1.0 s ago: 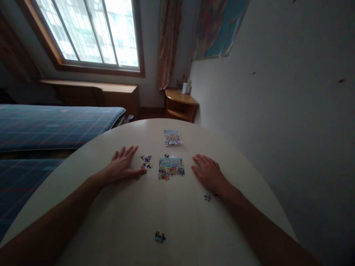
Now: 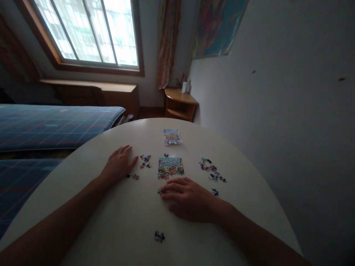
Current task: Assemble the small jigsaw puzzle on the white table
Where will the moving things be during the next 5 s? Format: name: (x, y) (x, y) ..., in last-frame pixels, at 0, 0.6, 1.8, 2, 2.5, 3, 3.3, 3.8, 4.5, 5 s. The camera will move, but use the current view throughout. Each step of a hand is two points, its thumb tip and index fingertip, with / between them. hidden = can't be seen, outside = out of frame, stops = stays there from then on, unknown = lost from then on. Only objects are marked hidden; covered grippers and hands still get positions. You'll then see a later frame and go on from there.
small multicolored jigsaw piece: (160, 191) (169, 190) (171, 181) stops
left hand: (137, 156)/(133, 147) (136, 156)/(133, 149) (136, 157)/(133, 149) (136, 157)/(133, 149) (133, 154)/(133, 149) (133, 175)/(129, 173) (132, 178)/(128, 176) (132, 175)/(130, 173) (135, 177)/(135, 174) (140, 180)/(138, 180)
right hand: (170, 209)/(161, 200) (176, 197)/(172, 194) (175, 182)/(173, 182) (176, 183)/(173, 183) (176, 182)/(174, 180) (178, 180)/(177, 180) stops

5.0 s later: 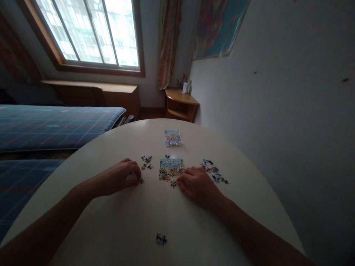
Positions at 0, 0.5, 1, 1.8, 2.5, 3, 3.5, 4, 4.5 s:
orange patterned jigsaw piece: (140, 181) (151, 189) (171, 193) (183, 173) (183, 177) stops
left hand: (141, 182)/(140, 181) (151, 188)/(150, 191) (170, 194)/(168, 192) (163, 190)/(173, 181) stops
right hand: (179, 181)/(179, 183) (176, 187)/(175, 187) (173, 201)/(169, 196) (187, 176)/(185, 175) (187, 177)/(185, 176) (187, 178)/(185, 179) (191, 177)/(188, 175) (190, 178)/(188, 177) (186, 180)/(185, 179)

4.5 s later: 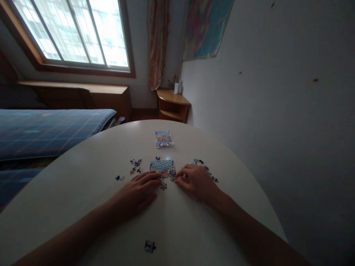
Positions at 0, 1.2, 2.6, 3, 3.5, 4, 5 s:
dark speckled jigsaw piece: hidden hidden hidden hidden (201, 169) (194, 181) (194, 181)
right hand: (177, 181)/(176, 180) (176, 178)/(177, 179) (206, 167)/(206, 169) (205, 167)/(205, 167) (200, 164)/(200, 165) (204, 168)/(202, 167) (205, 172)/(204, 170)

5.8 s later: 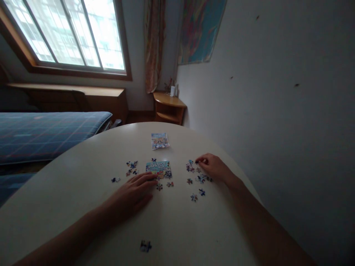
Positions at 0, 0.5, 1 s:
left hand: (149, 194)/(159, 184) (149, 193)/(160, 184) (134, 170)/(137, 164)

